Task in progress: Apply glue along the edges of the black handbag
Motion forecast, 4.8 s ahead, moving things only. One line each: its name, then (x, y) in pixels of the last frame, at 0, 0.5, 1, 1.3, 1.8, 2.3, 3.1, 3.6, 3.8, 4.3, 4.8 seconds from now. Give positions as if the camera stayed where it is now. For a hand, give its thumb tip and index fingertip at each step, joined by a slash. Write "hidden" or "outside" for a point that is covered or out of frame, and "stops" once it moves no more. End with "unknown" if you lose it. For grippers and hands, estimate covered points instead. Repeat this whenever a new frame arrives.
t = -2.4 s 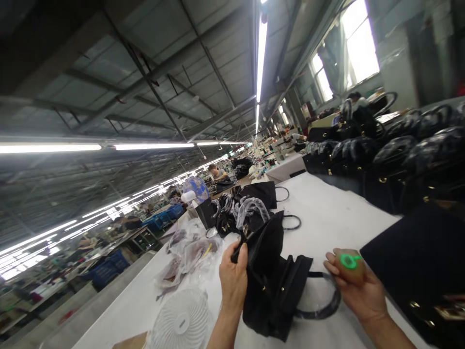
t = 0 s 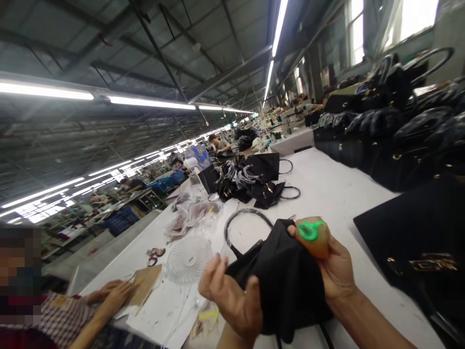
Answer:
glue bottle with green nozzle: (313, 238) (296, 266) (353, 296) (377, 310) (324, 298) (316, 298) (311, 305) (305, 320) (307, 322) outside (355, 329)
black handbag with loose lining: (282, 283) (275, 278) (269, 273) (267, 278) (264, 280) (269, 264) (273, 258) (276, 264) (276, 266) (277, 278) (277, 284)
right hand: (320, 222)/(303, 223) (305, 254)/(294, 254) (363, 286)/(327, 270) (390, 295)/(361, 286) (321, 278)/(306, 281) (313, 287)/(299, 278) (306, 302)/(298, 289) (304, 329)/(291, 309) (306, 331)/(291, 309) outside/(319, 343) (350, 309)/(325, 293)

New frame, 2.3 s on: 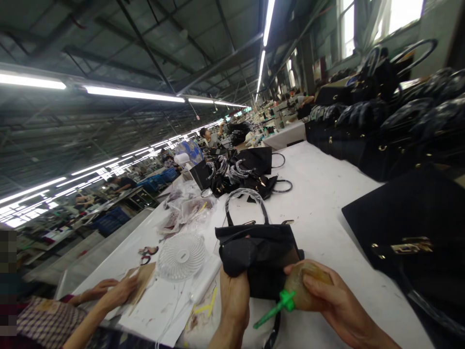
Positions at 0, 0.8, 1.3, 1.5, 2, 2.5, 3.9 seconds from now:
glue bottle with green nozzle: (305, 287) (300, 295) (294, 310) (296, 312) (321, 342) (341, 313) (323, 293)
black handbag with loose lining: (259, 258) (264, 252) (266, 257) (267, 259) (268, 270) (268, 277) (263, 256)
right hand: (302, 277)/(289, 270) (295, 292)/(288, 280) (293, 318)/(281, 300) (295, 319)/(281, 301) outside/(308, 329) (336, 295)/(314, 281) (319, 278)/(296, 265)

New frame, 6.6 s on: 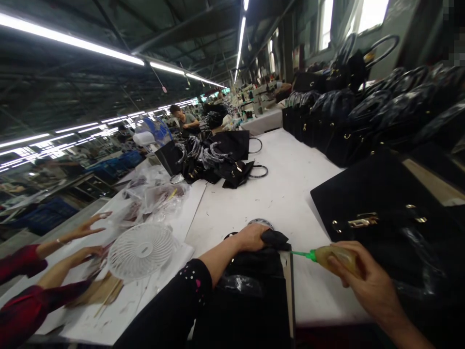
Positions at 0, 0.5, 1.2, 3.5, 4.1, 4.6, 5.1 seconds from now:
glue bottle with green nozzle: (336, 260) (332, 259) (336, 261) (336, 286) (345, 296) (348, 320) (354, 340)
black handbag with loose lining: (244, 293) (249, 298) (250, 299) (256, 262) (247, 307) stops
right hand: (329, 256)/(333, 249) (326, 260)/(326, 257) (328, 259)/(326, 253) (336, 284)/(336, 285) (340, 295)/(337, 287) (346, 319)/(340, 308) (353, 343)/(343, 328)

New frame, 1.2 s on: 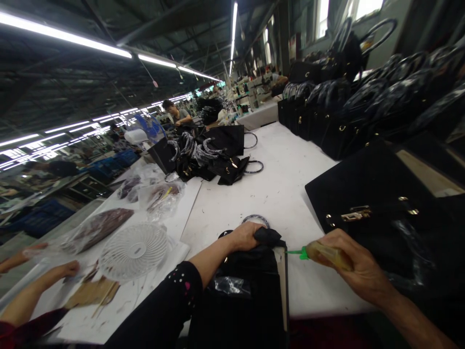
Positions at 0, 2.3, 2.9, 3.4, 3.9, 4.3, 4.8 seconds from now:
glue bottle with green nozzle: (328, 256) (326, 281) (336, 290) (338, 314) (342, 334) (338, 319) (335, 304)
black handbag with loose lining: (243, 296) (249, 259) (240, 304) (242, 306) (242, 307) (241, 296) (239, 287)
left hand: (263, 244)/(264, 243) (261, 243)/(261, 244) (262, 245)/(264, 244) (263, 245)/(264, 245) (263, 244)/(265, 242) (254, 232)/(256, 234) (246, 228)/(250, 228)
right hand: (320, 254)/(318, 249) (326, 279)/(327, 280) (331, 289)/(328, 282) (336, 312)/(330, 302) (342, 336)/(332, 323) (337, 321)/(332, 312) (331, 306)/(328, 302)

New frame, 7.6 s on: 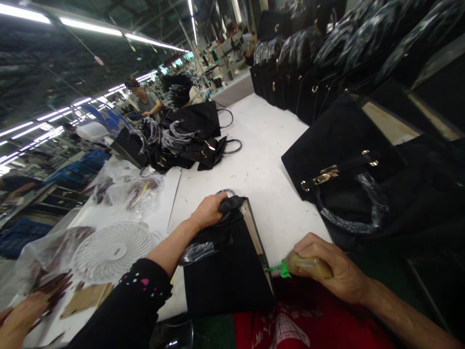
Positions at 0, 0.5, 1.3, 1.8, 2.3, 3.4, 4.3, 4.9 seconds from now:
glue bottle with green nozzle: (307, 267) (308, 273) (296, 233) (293, 235) (298, 241) (300, 247) (304, 253) (304, 252)
black handbag with loose lining: (225, 264) (224, 264) (213, 219) (210, 252) (211, 261) (205, 276) (202, 277) (206, 277)
left hand: (224, 209)/(227, 207) (220, 207)/(222, 207) (203, 215)/(215, 200) (204, 245)/(218, 231) (203, 250)/(214, 240) (199, 271)/(207, 259) (200, 286)/(204, 275) (194, 296)/(199, 281)
right hand: (303, 269)/(304, 270) (301, 274)/(304, 272) (293, 235)/(291, 230) (288, 234)/(288, 231) (292, 239)/(292, 237) (294, 248)/(292, 244) (298, 250)/(297, 249) (297, 247)/(300, 250)

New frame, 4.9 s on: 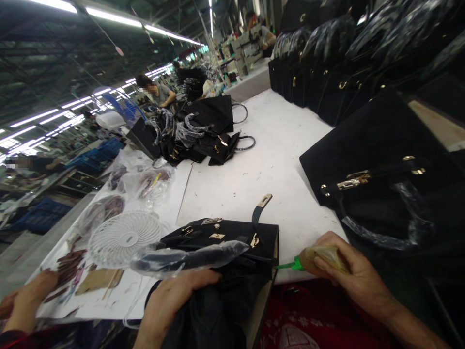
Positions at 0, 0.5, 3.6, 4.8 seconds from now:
glue bottle with green nozzle: (322, 261) (331, 281) (335, 265) (367, 221)
black handbag with loose lining: (219, 277) (217, 280) (201, 293) (211, 221)
left hand: (207, 296)/(211, 280) (214, 292)/(218, 279) (165, 290)/(178, 276) (217, 205)/(207, 216)
right hand: (315, 255)/(317, 259) (324, 273)/(322, 271) (331, 254)/(325, 243) (372, 211)/(350, 196)

